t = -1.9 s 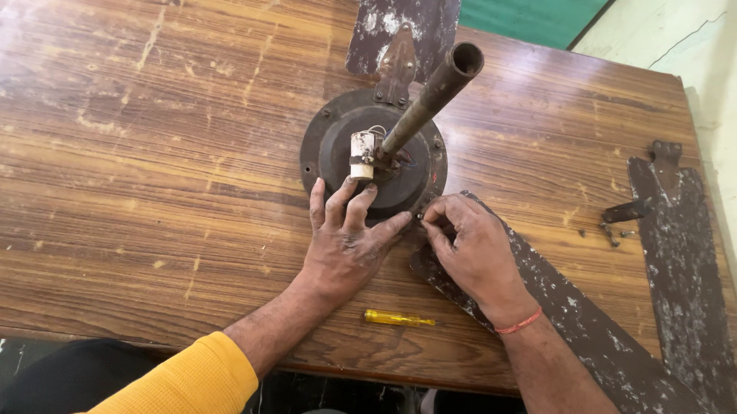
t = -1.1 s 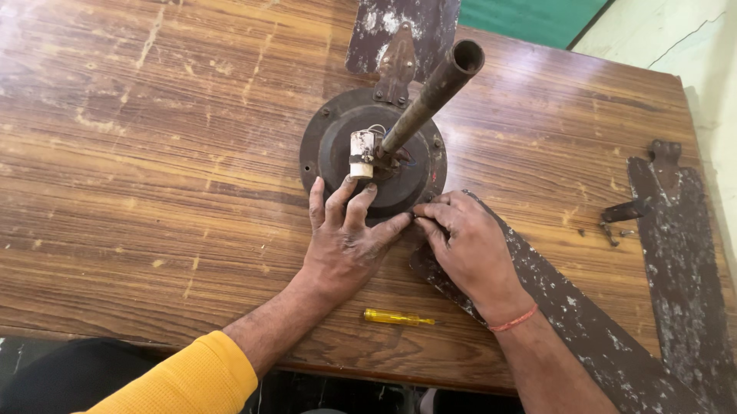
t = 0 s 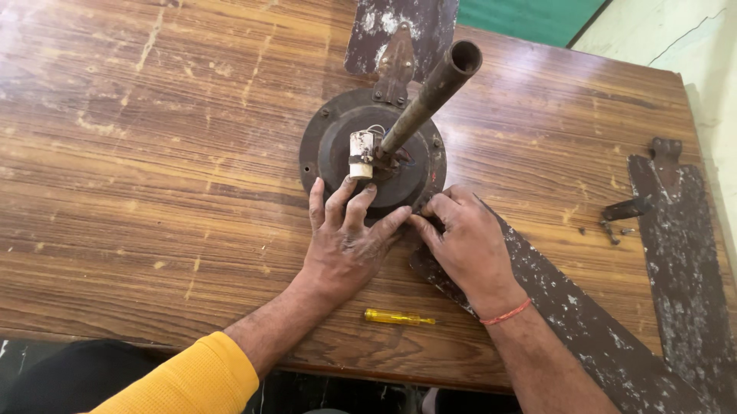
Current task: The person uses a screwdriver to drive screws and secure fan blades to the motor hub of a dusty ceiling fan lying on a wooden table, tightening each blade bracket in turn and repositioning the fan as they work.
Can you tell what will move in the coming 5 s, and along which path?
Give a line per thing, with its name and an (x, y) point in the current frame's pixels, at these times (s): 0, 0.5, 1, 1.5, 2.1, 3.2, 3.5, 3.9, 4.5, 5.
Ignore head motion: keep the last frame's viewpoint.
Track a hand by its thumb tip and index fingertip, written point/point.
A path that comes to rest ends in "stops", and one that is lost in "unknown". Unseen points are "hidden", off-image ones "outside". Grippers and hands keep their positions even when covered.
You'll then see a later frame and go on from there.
yellow screwdriver: (397, 317) (397, 317) (397, 317) (397, 317) (397, 317) (469, 183) (473, 187) (467, 187) (464, 188) (459, 199)
right hand: (411, 220)/(428, 213) (420, 224)/(419, 206) (416, 222)/(422, 204) (414, 225)/(432, 215) (400, 271)/(422, 264) (470, 188)/(479, 164) (480, 193)/(493, 163) (471, 193)/(482, 161) (469, 194)/(475, 164) (461, 188)/(475, 186)

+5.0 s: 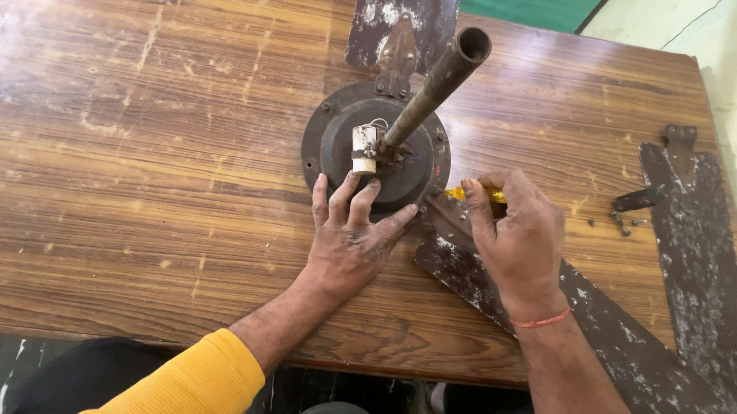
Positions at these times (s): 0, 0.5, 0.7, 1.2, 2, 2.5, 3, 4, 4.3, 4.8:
yellow screwdriver: (463, 194) (466, 193) (469, 194) (474, 196) (469, 197) (454, 206) (456, 210) (449, 207) (452, 211) (446, 210)
right hand: (465, 183)/(479, 181) (475, 193)/(490, 190) (477, 188)/(491, 180) (474, 198)/(490, 184) (463, 201)/(470, 190) (456, 214)/(454, 200) (461, 218)/(457, 206) (458, 208)/(469, 203) (451, 214)/(458, 197) (453, 204)/(473, 205)

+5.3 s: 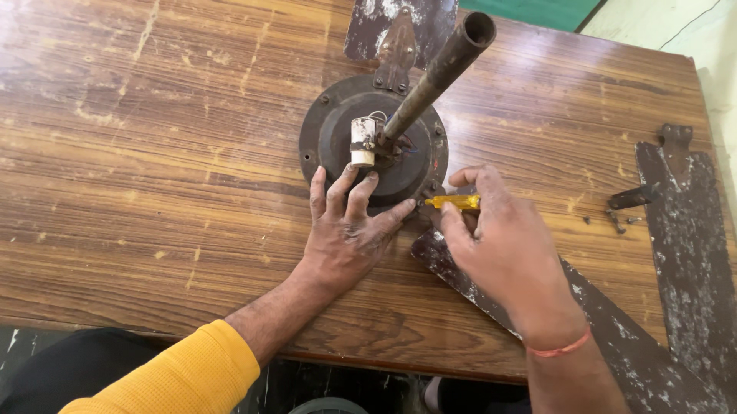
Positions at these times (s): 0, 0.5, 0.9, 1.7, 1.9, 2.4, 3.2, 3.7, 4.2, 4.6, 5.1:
right hand: (448, 205)/(458, 186) (449, 201)/(462, 185) (449, 208)/(459, 192) (447, 205)/(463, 198) (448, 208)/(459, 184) (451, 203)/(467, 200) (449, 204)/(461, 186) (448, 200)/(465, 197) (450, 206)/(465, 189) (445, 202)/(461, 196) (442, 192)/(469, 202)

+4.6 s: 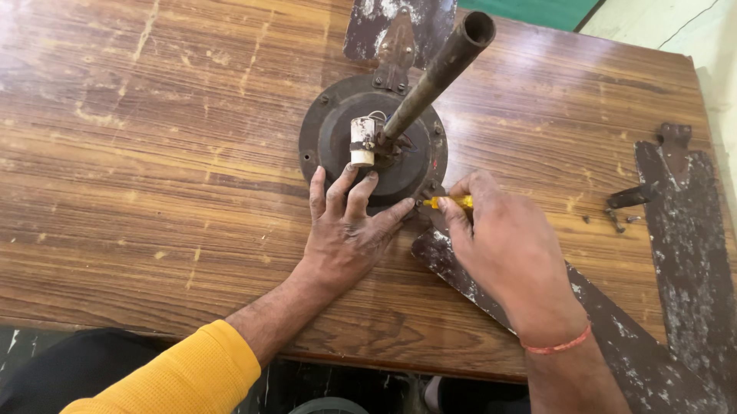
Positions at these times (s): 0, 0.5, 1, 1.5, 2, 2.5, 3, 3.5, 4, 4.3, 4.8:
yellow screwdriver: (441, 202) (438, 202) (472, 174) (470, 174) (462, 178) (466, 186) (469, 185) (463, 187) (463, 188) (460, 188) (469, 188)
right hand: (445, 202)/(461, 196) (442, 191)/(469, 201) (467, 178)/(472, 163) (475, 179)/(472, 155) (470, 182)/(462, 158) (459, 186)/(471, 176) (471, 187)/(484, 175) (470, 188)/(490, 183) (471, 182)/(492, 177) (467, 183)/(488, 185) (465, 191)/(480, 173)

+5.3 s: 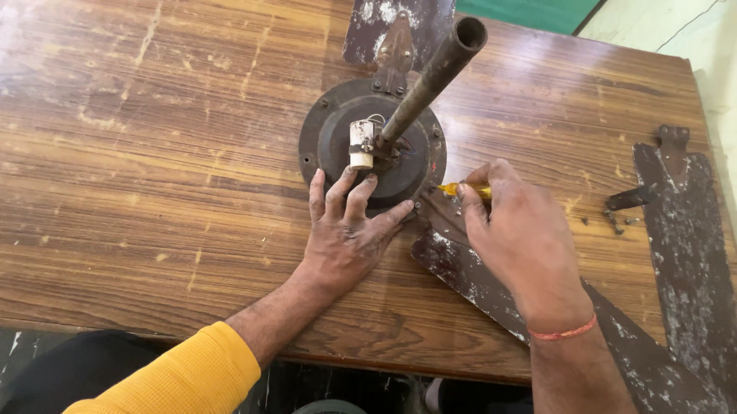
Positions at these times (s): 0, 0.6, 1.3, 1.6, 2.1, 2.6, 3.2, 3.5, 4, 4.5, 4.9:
yellow screwdriver: (461, 190) (458, 190) (461, 189) (455, 190) (456, 189) (457, 192) (448, 198) (439, 199) (437, 200) (445, 256) (406, 297)
brown ceiling fan with downrod: (373, 148) (373, 148) (373, 148) (373, 148) (373, 148) (373, 148) (373, 148) (373, 148) (373, 148) (375, 150) (391, 161)
left hand: (397, 226)/(408, 208) (397, 225)/(408, 207) (398, 225)/(408, 206) (398, 227)/(407, 207) (399, 224)/(409, 205) (398, 226)/(408, 206) (398, 226)/(409, 205) (397, 225)/(409, 204) (397, 225)/(409, 205) (401, 224)/(400, 199) (396, 220)/(384, 193)
right hand: (463, 189)/(477, 186) (464, 181)/(484, 185) (462, 188)/(481, 175) (458, 186)/(477, 186) (457, 187)/(471, 185) (451, 185)/(468, 183) (439, 196)/(457, 186) (440, 198)/(455, 195) (440, 190)/(468, 197) (423, 262)/(435, 249) (412, 268)/(396, 278)

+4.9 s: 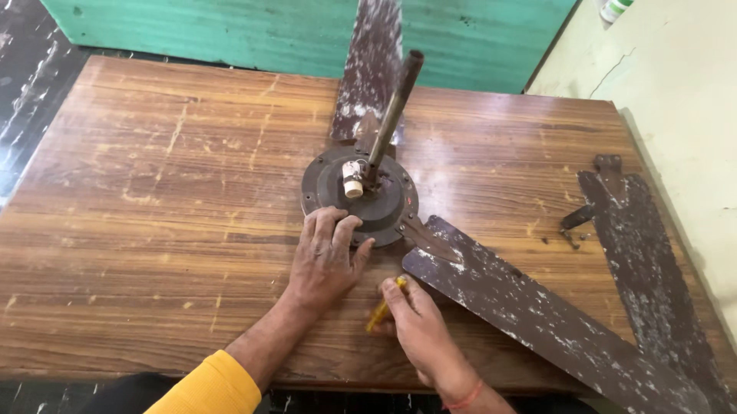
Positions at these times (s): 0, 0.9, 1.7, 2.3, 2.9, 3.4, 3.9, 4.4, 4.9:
yellow screwdriver: (383, 307) (442, 292) (464, 251) (399, 258) (402, 250) (389, 256) (389, 256) (378, 263) (637, 240)
brown ceiling fan with downrod: (359, 193) (356, 191) (357, 189) (357, 182) (356, 188) (357, 191) (352, 186) (343, 189) (344, 192)
left hand: (369, 241)/(355, 218) (367, 230)/(349, 205) (346, 102)/(354, 96) (364, 96)/(358, 96) (353, 95)/(346, 100) (343, 144)/(336, 126) (352, 244)/(353, 252) (348, 238)/(355, 239) (351, 238)/(349, 244)
right hand: (386, 280)/(375, 292) (447, 256)/(443, 271) (458, 215)/(458, 233) (378, 256)/(381, 252) (380, 258)/(390, 223) (375, 268)/(379, 220) (379, 271)/(381, 221) (369, 277)/(372, 221) (584, 237)/(639, 217)

